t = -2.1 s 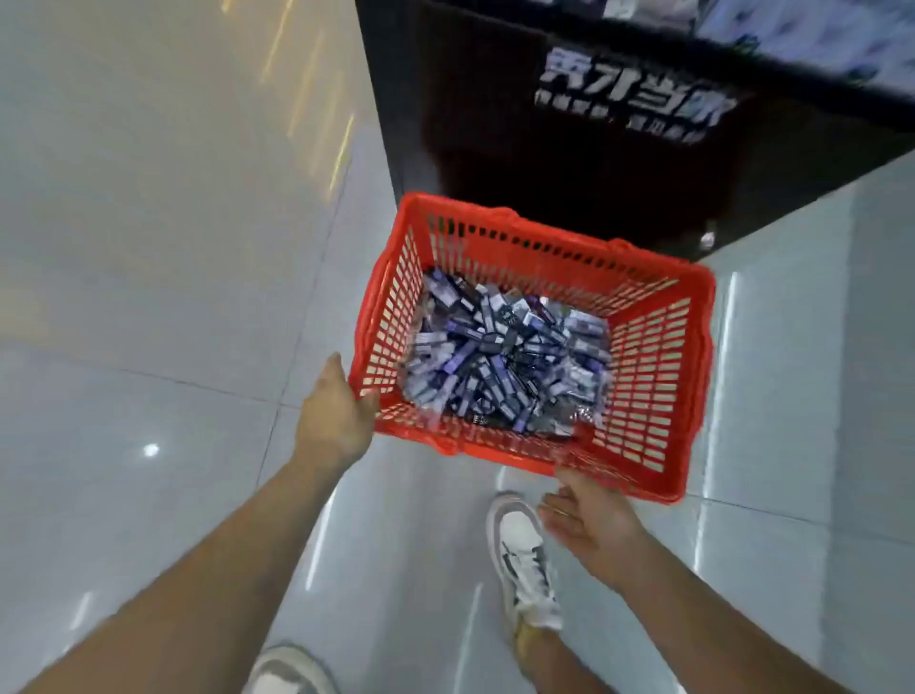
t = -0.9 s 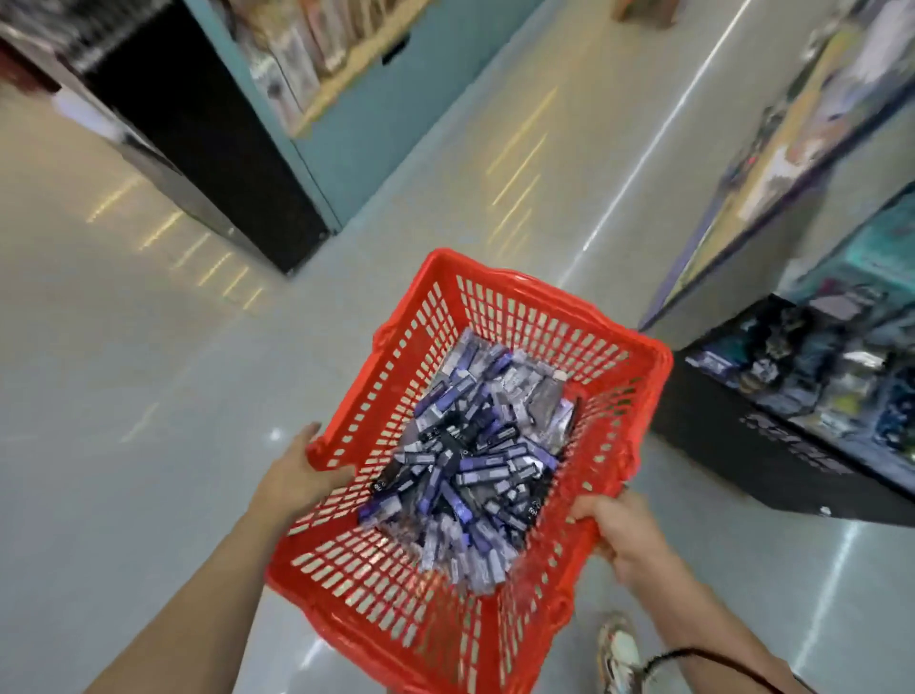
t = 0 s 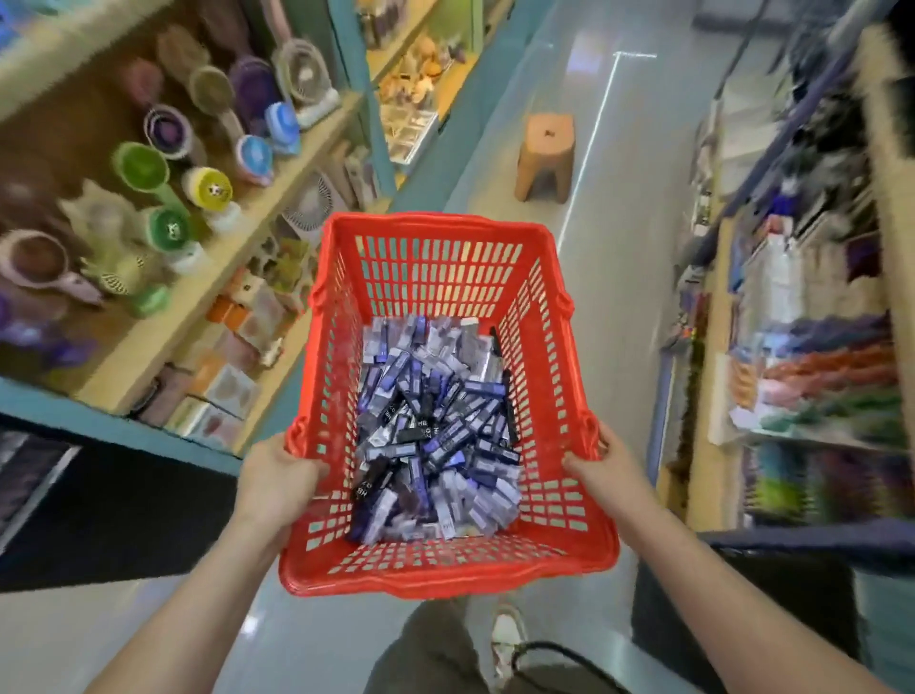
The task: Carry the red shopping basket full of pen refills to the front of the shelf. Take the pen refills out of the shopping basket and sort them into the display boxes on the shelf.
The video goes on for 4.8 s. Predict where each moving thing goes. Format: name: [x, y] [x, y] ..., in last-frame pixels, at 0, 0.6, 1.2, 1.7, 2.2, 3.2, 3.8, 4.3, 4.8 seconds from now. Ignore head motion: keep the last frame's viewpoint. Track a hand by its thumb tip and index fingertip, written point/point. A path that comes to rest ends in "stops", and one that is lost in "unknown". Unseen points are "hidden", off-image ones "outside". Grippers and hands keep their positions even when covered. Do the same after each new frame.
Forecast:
red shopping basket: [443, 408] [546, 115] [632, 22] [674, 4] [685, 53] [651, 143] [646, 138] [648, 158] [648, 158]
left hand: [333, 471]/[331, 454] [463, 121]/[465, 108] [583, 7]/[581, 18] [631, 2]/outside [653, 41]/[657, 42] [641, 110]/[641, 102] [656, 113]/[667, 114] [650, 158]/[666, 160] [633, 170]/[641, 177]
right hand: [558, 465]/[559, 437] [614, 171]/[609, 155] [674, 33]/[674, 24] [738, 13]/[760, 12] [675, 72]/[677, 74] [648, 180]/[647, 186] [653, 158]/[674, 161] [642, 185]/[659, 197] [639, 193]/[649, 197]

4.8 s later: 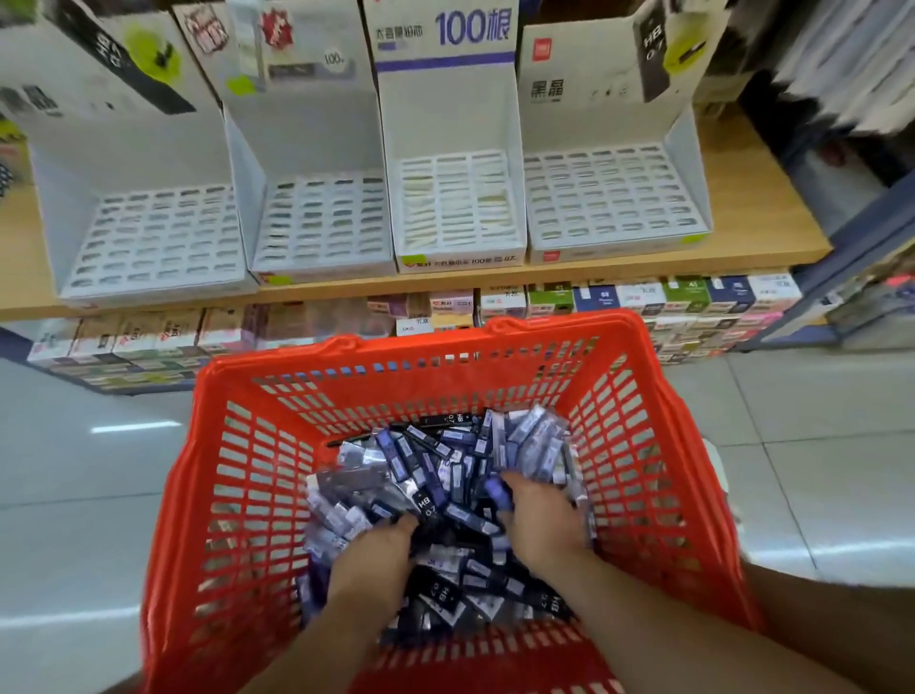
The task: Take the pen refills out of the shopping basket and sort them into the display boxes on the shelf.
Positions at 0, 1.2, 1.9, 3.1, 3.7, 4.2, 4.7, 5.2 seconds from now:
bunch of black, blue and clear refill cases: [499, 495] [525, 399] [556, 332] [529, 283] [603, 269] [594, 283] [458, 220] [362, 270]
black refill case: hidden hidden hidden hidden [533, 230] [455, 155] [379, 171] [275, 132]
left hand: [394, 559]/[411, 520] [401, 318]/[416, 334] [456, 276]/[479, 297] [532, 278]/[504, 213] [559, 201]/[569, 167] [405, 42]/[411, 41] [347, 133]/[341, 93] [248, 86]/[243, 66]
right hand: [511, 507]/[504, 468] [488, 405]/[484, 407] [540, 343]/[500, 344] [545, 248]/[460, 255] [523, 289]/[544, 273] [513, 301]/[540, 295] [398, 212]/[403, 229] [364, 280]/[363, 257]

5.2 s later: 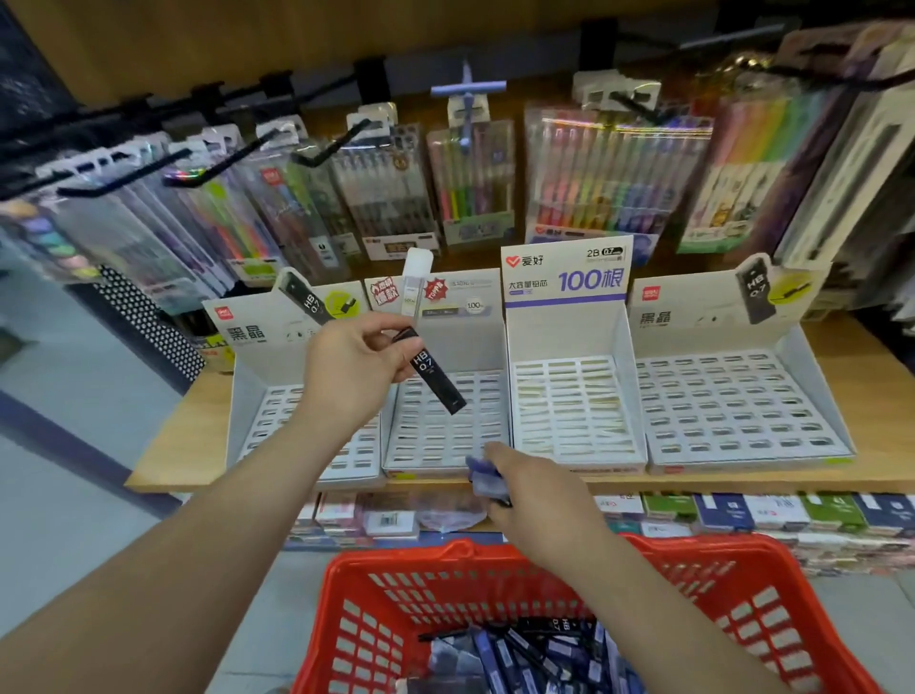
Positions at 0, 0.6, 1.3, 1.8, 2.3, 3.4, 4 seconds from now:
bunch of black, blue and clear refill cases: [488, 479] [507, 482] [468, 461] [386, 473] [378, 472] [569, 442] [699, 425]
black refill case: [430, 371] [428, 368] [327, 365] [338, 365] [339, 366] hidden [351, 364]
blue refill case: hidden hidden hidden hidden hidden [495, 363] [646, 368]
left hand: [415, 339]/[414, 326] [422, 348]/[423, 331] [308, 338]/[312, 332] [325, 343]/[335, 333] [322, 351]/[339, 340] [459, 319]/[467, 331] [610, 350]/[604, 333]
right hand: [489, 490]/[488, 466] [500, 493]/[489, 463] [441, 478]/[438, 466] [376, 481]/[366, 459] [388, 477]/[358, 438] [513, 447]/[468, 423] [649, 389]/[638, 393]

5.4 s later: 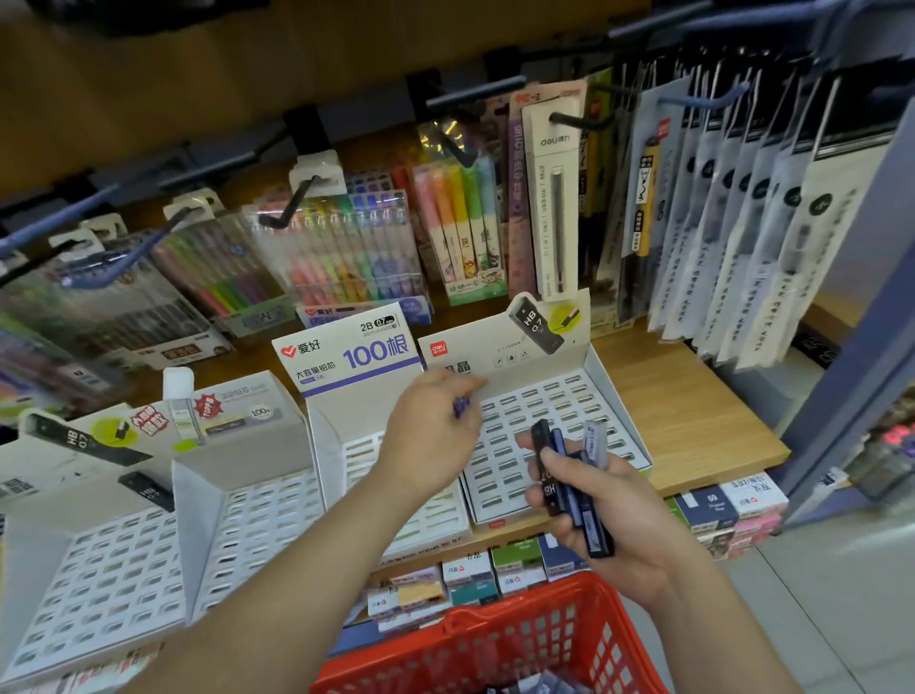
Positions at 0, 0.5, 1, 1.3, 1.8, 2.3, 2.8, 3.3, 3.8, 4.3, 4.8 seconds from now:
bunch of black, blue and clear refill cases: [575, 479] [579, 470] [570, 467] [589, 469] [596, 468] [596, 465] [580, 461] [586, 454] [591, 471] [588, 462] [580, 463]
black refill case: hidden [509, 445] [508, 477] [472, 380] [481, 394] stops
blue refill case: hidden hidden hidden hidden hidden hidden [537, 443] [530, 440] [485, 409] [464, 404] [466, 413]
left hand: [476, 396]/[488, 379] [494, 436]/[483, 413] [518, 466]/[527, 415] [465, 375]/[468, 359] [478, 379]/[482, 367] [471, 379]/[487, 374] [531, 429]/[539, 409] [523, 443]/[522, 446] [450, 392]/[454, 379] [460, 387]/[464, 375] [454, 387]/[469, 383]
right hand: [534, 456]/[514, 443] [524, 455]/[506, 435] [506, 448]/[517, 448] [548, 452]/[548, 437] [560, 462]/[560, 447] [557, 465]/[555, 454] [517, 466]/[520, 454] [534, 431]/[529, 431] [560, 451]/[546, 425] [571, 447]/[546, 435] [553, 450]/[544, 444]

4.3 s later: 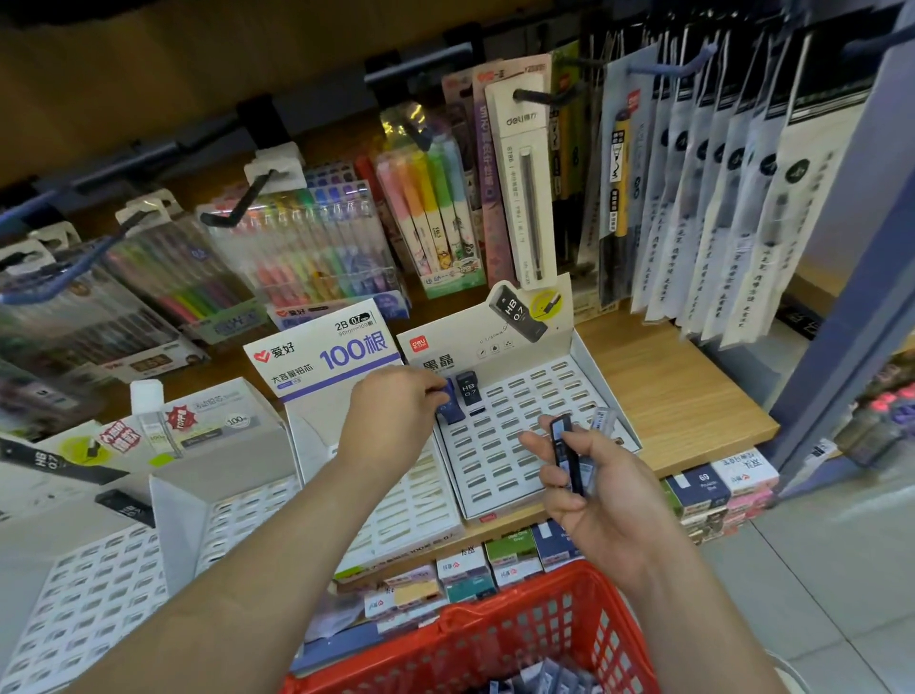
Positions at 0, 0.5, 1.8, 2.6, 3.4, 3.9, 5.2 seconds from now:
clear refill case: hidden hidden [569, 432] [546, 423] [474, 432] [486, 377] [489, 382]
left hand: [443, 382]/[446, 369] [437, 382]/[452, 377] [464, 381]/[464, 366] [530, 442]/[547, 423] [446, 400]/[446, 400] [483, 357]/[480, 358] [373, 628]/[400, 627]
right hand: [558, 437]/[532, 425] [540, 440]/[530, 436] [556, 429]/[537, 420] [530, 434]/[521, 428] [534, 429]/[520, 430] [518, 489]/[532, 438] [499, 554]/[488, 542]

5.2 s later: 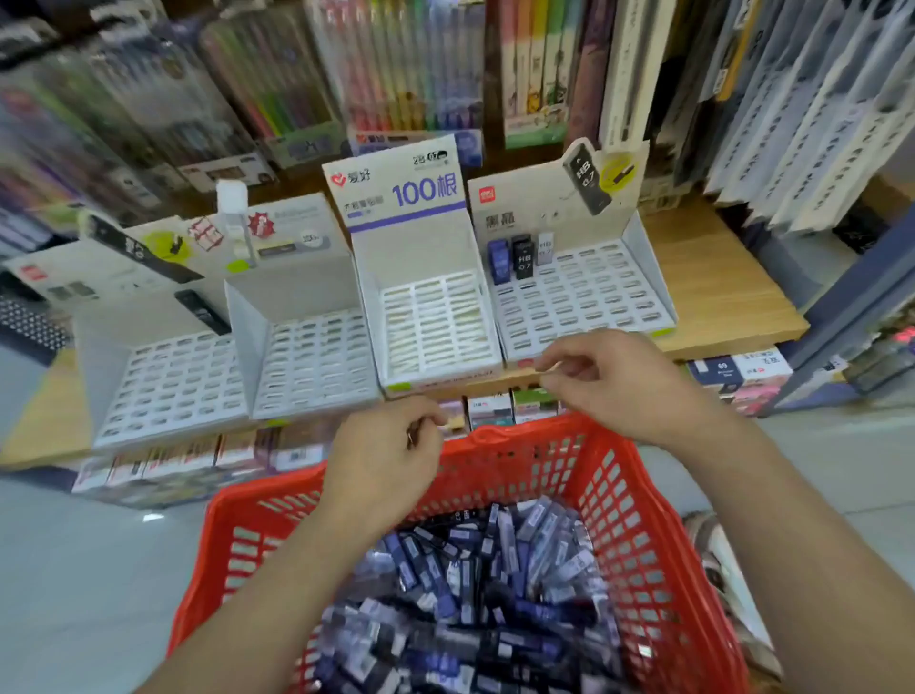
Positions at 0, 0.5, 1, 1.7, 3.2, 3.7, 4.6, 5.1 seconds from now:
bunch of blue and clear refill cases: hidden hidden hidden [436, 581] [414, 522] [394, 601] [428, 558] [470, 452]
black refill case: hidden hidden hidden [365, 567] [311, 498] [324, 486] [353, 490] [399, 478]
translucent grey refill case: hidden hidden hidden hidden [288, 535] [300, 525] [324, 505] [323, 508]
left hand: [426, 420]/[449, 422] [404, 665]/[400, 583] [423, 635]/[424, 642] [371, 564]/[377, 553] [311, 500]/[325, 513] [331, 482]/[340, 482] [365, 486]/[368, 499] [392, 502]/[393, 499]
right hand: [543, 378]/[532, 371] [499, 612]/[520, 528] [474, 630]/[499, 624] [417, 592]/[416, 589] [390, 533]/[375, 542] [386, 623]/[362, 609] [382, 588]/[384, 573] [409, 446]/[417, 448]

